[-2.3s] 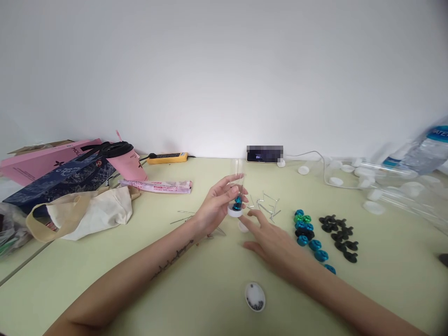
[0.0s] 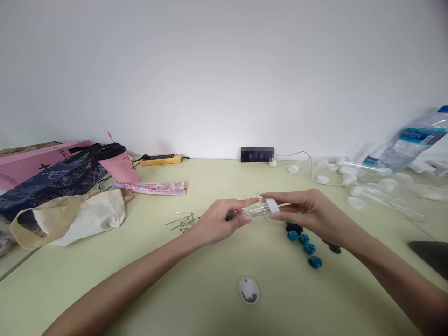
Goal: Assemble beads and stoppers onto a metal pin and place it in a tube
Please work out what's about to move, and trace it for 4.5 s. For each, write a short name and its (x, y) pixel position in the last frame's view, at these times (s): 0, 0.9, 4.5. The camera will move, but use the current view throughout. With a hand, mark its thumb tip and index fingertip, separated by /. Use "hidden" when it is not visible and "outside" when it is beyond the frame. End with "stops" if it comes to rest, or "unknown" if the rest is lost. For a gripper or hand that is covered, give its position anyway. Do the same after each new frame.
clear tube with blue beads: (249, 211) (250, 219) (215, 188)
white tube cap: (272, 206) (254, 205) (213, 172)
small white dish of stoppers: (249, 290) (249, 290) (257, 293)
left hand: (253, 216)/(262, 203) (258, 227)/(258, 212) (265, 330)/(258, 278)
right hand: (272, 212)/(259, 194) (276, 226)/(250, 194) unknown

